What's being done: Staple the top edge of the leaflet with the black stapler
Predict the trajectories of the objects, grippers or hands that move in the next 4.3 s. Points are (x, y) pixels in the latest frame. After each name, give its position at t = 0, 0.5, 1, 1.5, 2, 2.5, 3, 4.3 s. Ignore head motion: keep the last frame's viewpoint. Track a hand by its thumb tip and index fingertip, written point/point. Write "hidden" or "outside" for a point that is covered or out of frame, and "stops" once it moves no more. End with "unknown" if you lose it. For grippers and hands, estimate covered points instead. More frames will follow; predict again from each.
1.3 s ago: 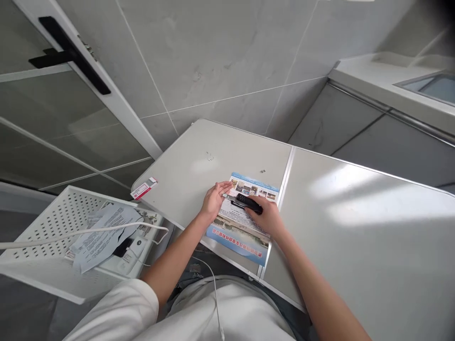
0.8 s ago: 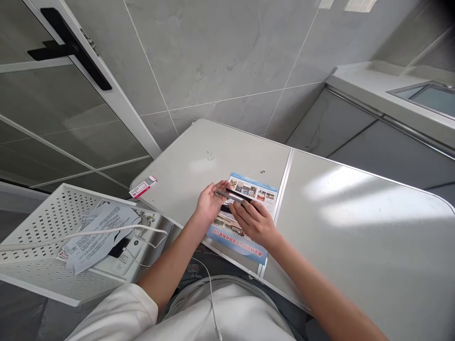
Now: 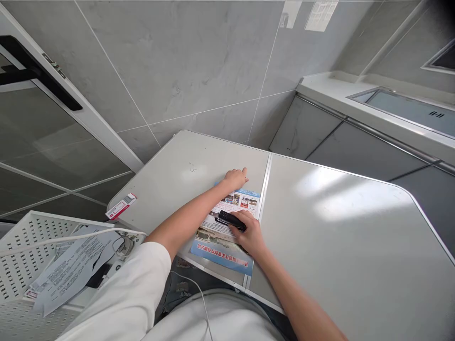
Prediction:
red and white staple box: (121, 206) (121, 206) (121, 206) (121, 206) (121, 206) (121, 206) (131, 201) (128, 205)
left hand: (248, 179)/(244, 174) (243, 179)/(242, 176) (246, 178)/(249, 177) (192, 230)/(186, 257) (55, 275)/(35, 304) (89, 236)/(82, 237) (135, 204)/(139, 198) (132, 193)/(133, 192)

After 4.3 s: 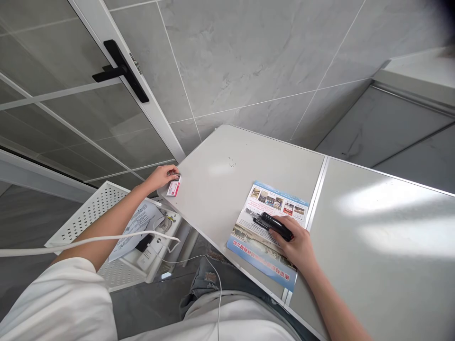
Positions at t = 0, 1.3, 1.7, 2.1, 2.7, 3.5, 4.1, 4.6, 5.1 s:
black stapler: (273, 225) (273, 226) (273, 226) (273, 226) (272, 224) (274, 224) (274, 226) (281, 241) (300, 241)
blue and white printed leaflet: (268, 235) (268, 235) (268, 235) (268, 235) (268, 235) (268, 235) (268, 235) (278, 249) (294, 252)
silver staple strip: hidden hidden hidden hidden hidden hidden (157, 169) (194, 212) (240, 265)
left hand: (178, 176)/(178, 175) (176, 177)/(177, 177) (176, 178)/(176, 180) (177, 181)/(177, 180) (177, 178)/(176, 178) (176, 177)/(174, 177) (166, 170)/(163, 168) unknown
right hand: (272, 228)/(271, 220) (272, 228)/(271, 220) (272, 228)/(271, 220) (273, 228)/(271, 220) (273, 227)/(270, 218) (273, 227)/(271, 218) (273, 229)/(271, 217) (287, 248)/(277, 234) (304, 250)/(297, 235)

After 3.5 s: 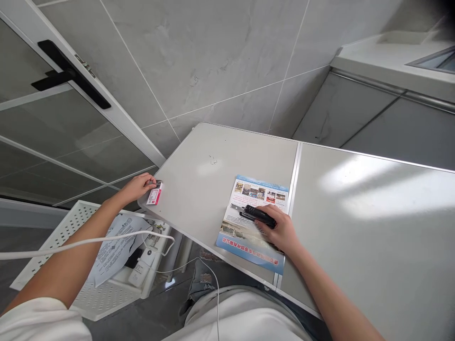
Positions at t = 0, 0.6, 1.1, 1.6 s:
black stapler: (258, 216) (258, 217) (266, 230) (283, 227)
blue and white printed leaflet: (254, 224) (254, 224) (264, 238) (278, 238)
silver staple strip: hidden (131, 181) (176, 219) (230, 263)
left hand: (156, 185)/(154, 186) (141, 180)/(137, 179) unknown
right hand: (257, 219)/(254, 211) (258, 220)/(255, 209) (272, 236)/(263, 225) (287, 234)/(280, 221)

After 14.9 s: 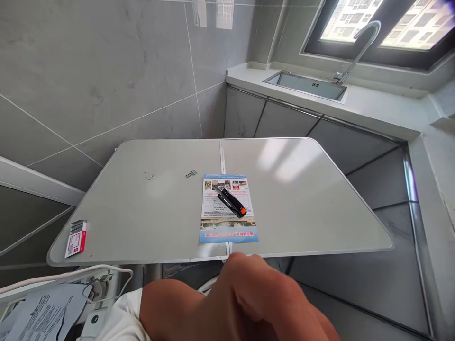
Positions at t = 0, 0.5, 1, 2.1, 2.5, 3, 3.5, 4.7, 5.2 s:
black stapler: (231, 202) (231, 202) (231, 202) (229, 195) (230, 187) (236, 183) (231, 190) (236, 187) (235, 188)
silver staple strip: (189, 175) (189, 175) (189, 175) (189, 175) (189, 175) (189, 175) (192, 177) (231, 189) (252, 202)
left hand: (228, 333)/(269, 321) (185, 199)/(202, 210) (185, 165)/(186, 170) (194, 173)/(196, 177) (197, 173)/(200, 177) (209, 187)/(211, 186) (188, 175)/(194, 172) (205, 176)/(209, 172) (215, 184)/(217, 181)

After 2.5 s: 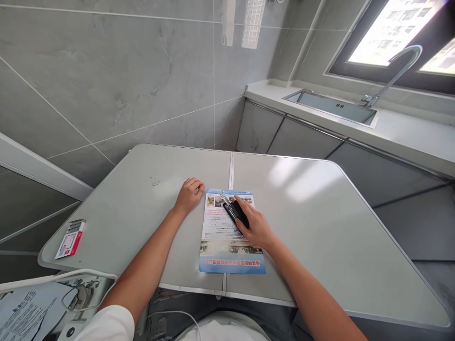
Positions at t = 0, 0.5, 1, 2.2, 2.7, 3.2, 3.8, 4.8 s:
black stapler: (236, 212) (242, 205) (235, 210) (240, 206) (239, 206) stops
silver staple strip: (195, 185) (195, 185) (195, 185) (212, 191) (221, 201) (222, 203) hidden hidden
left hand: (203, 186)/(205, 189) (213, 202)/(216, 201) (193, 186)/(200, 183) (211, 190)/(215, 186) (220, 201)/(222, 197) (222, 203)/(224, 201) stops
right hand: (238, 219)/(234, 196) (246, 207)/(248, 188) (239, 212)/(232, 199) (241, 206)/(234, 195) (240, 207)/(234, 196) stops

